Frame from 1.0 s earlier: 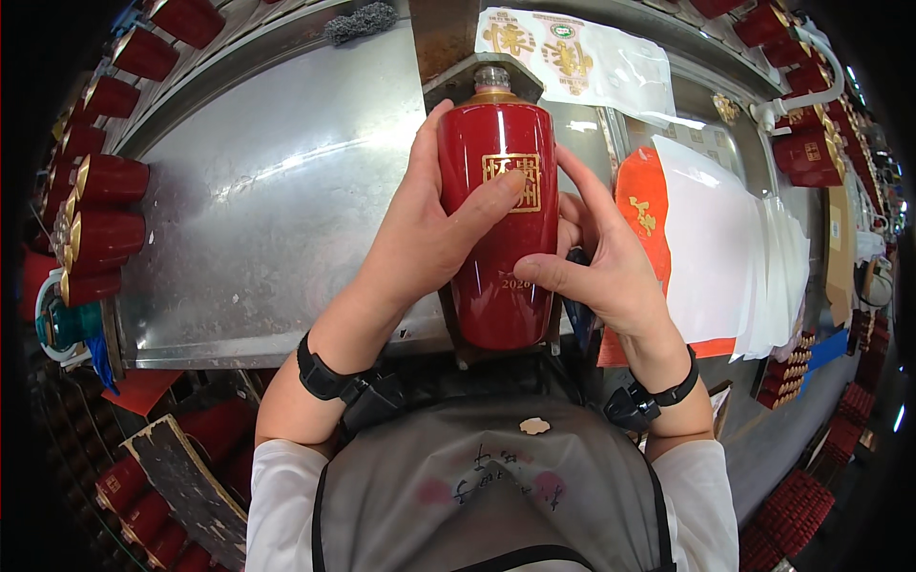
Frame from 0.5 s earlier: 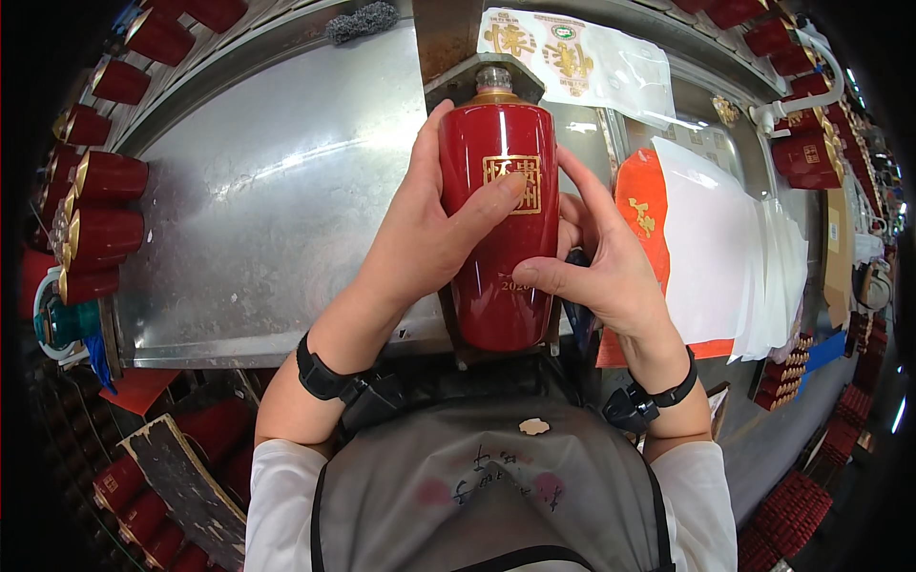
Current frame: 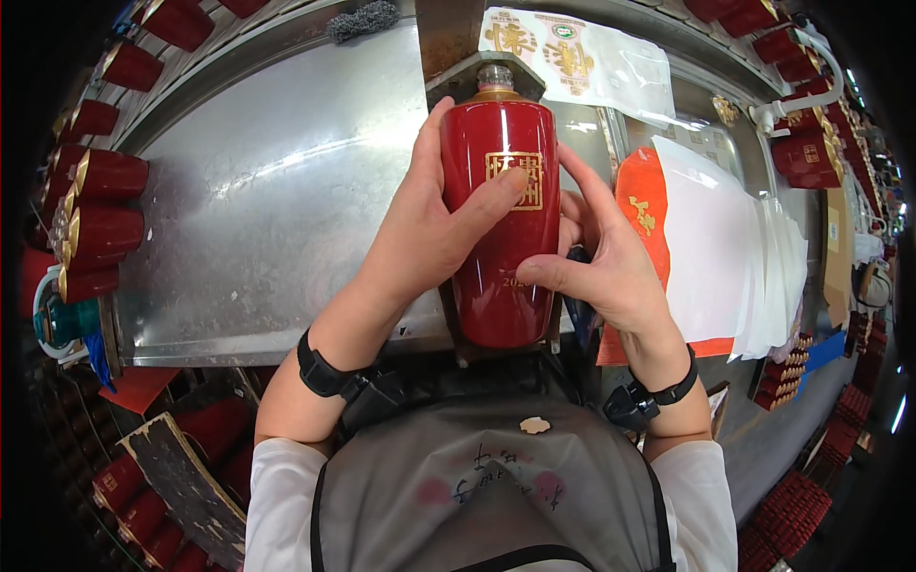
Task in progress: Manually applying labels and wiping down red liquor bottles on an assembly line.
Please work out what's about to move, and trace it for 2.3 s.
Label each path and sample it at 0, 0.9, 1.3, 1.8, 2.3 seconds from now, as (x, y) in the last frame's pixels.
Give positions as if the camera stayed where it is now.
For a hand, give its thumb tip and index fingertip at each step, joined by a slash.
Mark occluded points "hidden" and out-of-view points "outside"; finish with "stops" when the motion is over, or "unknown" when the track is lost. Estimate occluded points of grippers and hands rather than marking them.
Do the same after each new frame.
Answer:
dark blue scraper: (578, 277) (616, 252) (571, 313) (588, 313) (585, 303)
left hand: (518, 177)/(452, 114) (524, 234)/(461, 119) (534, 254)/(477, 128) (515, 198)/(485, 129) (522, 196)/(496, 134)
right hand: (523, 278)/(549, 155) (627, 214)/(604, 179) (569, 301)/(574, 262) (558, 246)/(563, 224) (531, 266)/(556, 178)

